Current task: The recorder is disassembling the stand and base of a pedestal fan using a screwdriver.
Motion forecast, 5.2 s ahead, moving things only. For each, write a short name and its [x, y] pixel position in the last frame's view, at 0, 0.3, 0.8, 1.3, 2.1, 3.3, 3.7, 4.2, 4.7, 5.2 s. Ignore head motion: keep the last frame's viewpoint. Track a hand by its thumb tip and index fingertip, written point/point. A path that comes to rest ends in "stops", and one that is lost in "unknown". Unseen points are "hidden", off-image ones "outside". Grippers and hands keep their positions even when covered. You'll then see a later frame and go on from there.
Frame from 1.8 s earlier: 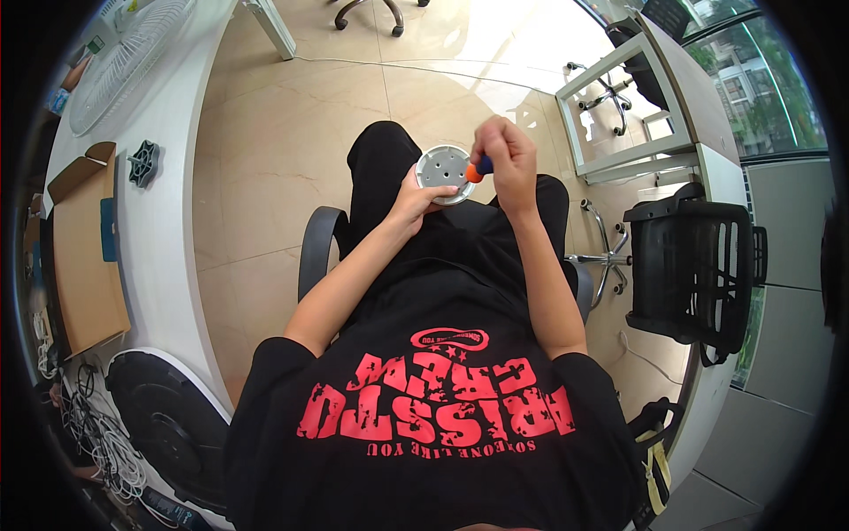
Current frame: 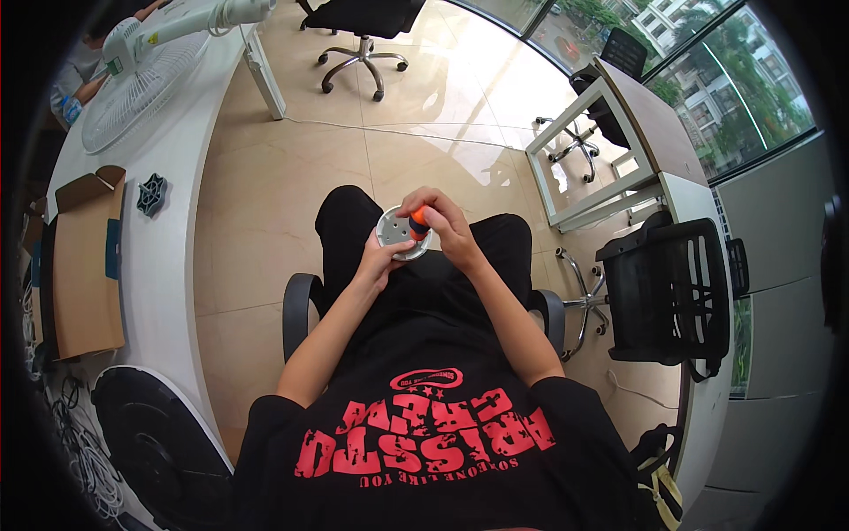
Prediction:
orange and blue screwdriver: [418, 226] [433, 219] [446, 214] [432, 215] [362, 241] [300, 299] [319, 294] [353, 269] stops
round metal plate with holes: [402, 232] [411, 228] [421, 228] [409, 229] [359, 244] [311, 291] [307, 294] [306, 290] stops
white fan stand pole: [403, 238] [412, 234] [420, 233] [410, 234] [361, 248] [315, 294] [312, 296] [311, 293] stops
left hand: [413, 243]/[397, 218] [423, 240]/[409, 217] [429, 239]/[416, 216] [421, 242]/[407, 216] [372, 252]/[352, 235] [326, 294]/[300, 283] [321, 297]/[297, 288] [316, 294]/[299, 287] [312, 293]/[299, 286] [304, 292]/[297, 282]
right hand: [417, 218]/[410, 209] [427, 218]/[432, 200] [438, 206]/[446, 193] [428, 207]/[434, 192] [362, 221]/[357, 214] [290, 278]/[277, 275] [293, 292]/[287, 288] [324, 294]/[326, 281] [328, 293]/[324, 281] [326, 292]/[317, 283]

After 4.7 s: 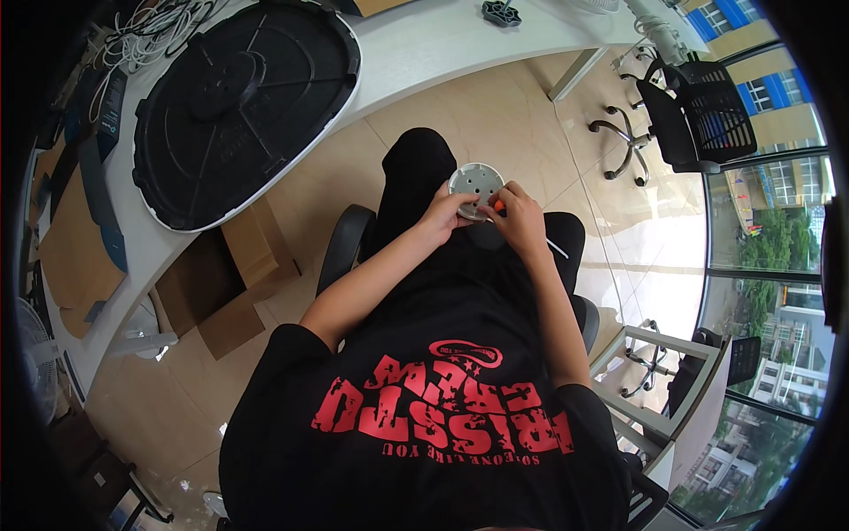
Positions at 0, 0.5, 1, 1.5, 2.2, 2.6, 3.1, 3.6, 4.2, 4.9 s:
orange and blue screwdriver: [521, 223] [517, 222] [515, 220] [506, 204] [547, 56] [550, 62] [520, 204] [509, 183] [470, 114] [511, 129]
round metal plate with holes: [476, 190] [477, 190] [478, 189] [474, 191] [479, 190] [476, 187] [477, 190] [478, 191] [419, 66] [407, 59]
left hand: [477, 195]/[470, 181] [473, 187]/[471, 177] [472, 185]/[471, 176] [470, 184]/[469, 179] [470, 184]/[471, 182] [462, 174]/[470, 178] [452, 170]/[477, 179] [453, 169]/[479, 180] [476, 197]/[472, 177] [468, 216]/[472, 185]
right hand: [487, 209]/[495, 201] [487, 207]/[491, 196] [487, 208]/[493, 200] [493, 204]/[493, 195] [518, 19]/[531, 22] [531, 19]/[537, 24] [479, 205]/[490, 174] [483, 188]/[493, 176] [433, 69]/[441, 62] [489, 86]/[496, 84]

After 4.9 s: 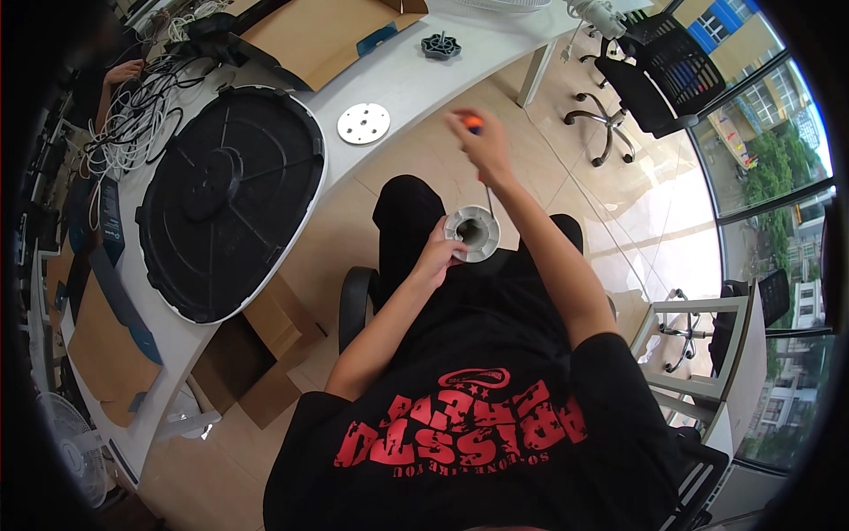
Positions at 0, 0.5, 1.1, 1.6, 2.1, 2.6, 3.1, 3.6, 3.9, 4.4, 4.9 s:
orange and blue screwdriver: [482, 157] [534, 216] [552, 204] [550, 231] [560, 200] [567, 202] [534, 196] [506, 200] [521, 213] [507, 228] [506, 232]
white fan stand pole: [471, 234] [515, 172] [528, 180] [513, 215] [515, 218] [524, 234] [496, 228] [486, 233] [481, 234] [472, 227] [474, 228]
chrome inner tube: hidden [550, 70] [584, 103] [551, 170] [535, 151] [549, 170] [498, 166] [451, 190] [444, 181] [435, 186] [438, 191]
left hand: [465, 249]/[462, 218] [463, 257]/[501, 246] [485, 240]/[484, 204] [498, 246]/[491, 213] [505, 257]/[488, 227] [530, 229]/[503, 224] [498, 211]/[483, 164] [449, 199]/[484, 187] [432, 193]/[467, 182] [435, 207]/[446, 178] [444, 212]/[455, 184]
right hand: [449, 122]/[456, 117] [539, 162]/[519, 177] [524, 195]/[527, 174] [521, 242]/[500, 200] [525, 219]/[519, 171] [534, 226]/[530, 180] [504, 219]/[494, 177] [478, 227]/[457, 193] [476, 221]/[487, 195] [469, 217]/[488, 232] [470, 224]/[490, 224]

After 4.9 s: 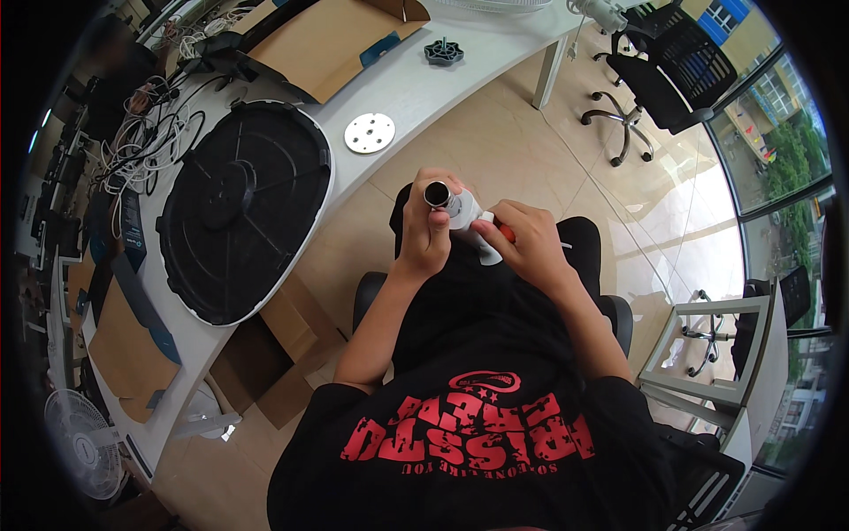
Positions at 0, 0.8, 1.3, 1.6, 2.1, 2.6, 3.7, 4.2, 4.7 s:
orange and blue screwdriver: [511, 235] [524, 269] [547, 268] [538, 277] [590, 296] [651, 301] [630, 276] [616, 267] [606, 254]
white fan stand pole: [475, 232] [479, 230] [501, 229] [517, 214] [570, 228] [608, 247] [612, 245] [600, 238] [569, 228]
chrome inner tube: [438, 196] [455, 200] [482, 202] [491, 190] [557, 206] [599, 220] [603, 202] [589, 200] [571, 198]
left hand: [442, 217]/[456, 189] [466, 217]/[466, 189] [493, 219]/[491, 192] [506, 206]/[507, 188] [567, 218]/[570, 205] [608, 226]/[608, 218] [611, 213]/[610, 209] [597, 210]/[598, 204] [579, 212]/[576, 194]
right hand: [474, 229]/[496, 227] [497, 201]/[496, 251] [527, 198]/[520, 258] [530, 198]/[529, 247] [578, 222]/[574, 257] [590, 262]/[603, 267] [607, 253]/[615, 247] [600, 244]/[608, 235] [577, 242]/[588, 226]

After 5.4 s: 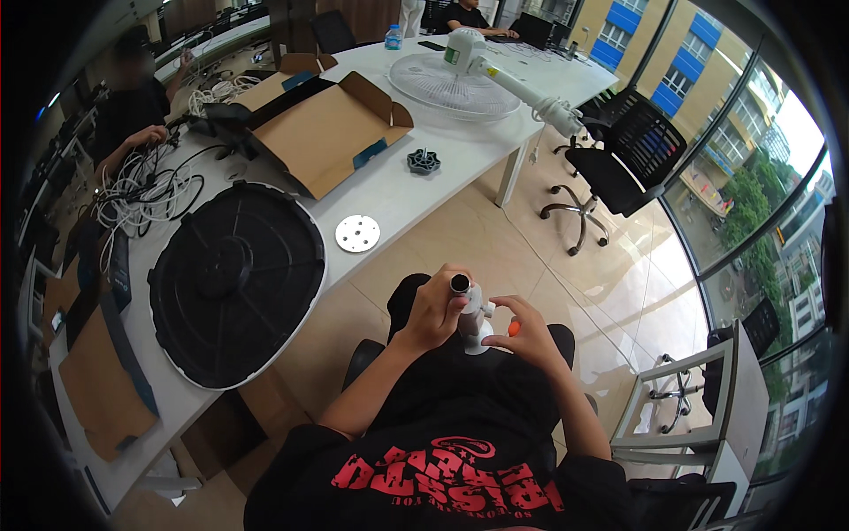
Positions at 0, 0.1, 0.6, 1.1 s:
orange and blue screwdriver: [515, 329] [499, 331] [445, 344] [458, 354]
white fan stand pole: [472, 323] [466, 326] [425, 341] [400, 362]
chrome inner tube: [460, 285] [447, 289] [296, 366] [232, 452]
left hand: [470, 298]/[468, 285] [458, 303]/[458, 288] [238, 406]/[267, 347] [150, 500]/[146, 472]
right hand: [482, 342]/[493, 303] [468, 346]/[477, 304] [425, 360]/[421, 327] [416, 372]/[400, 342]

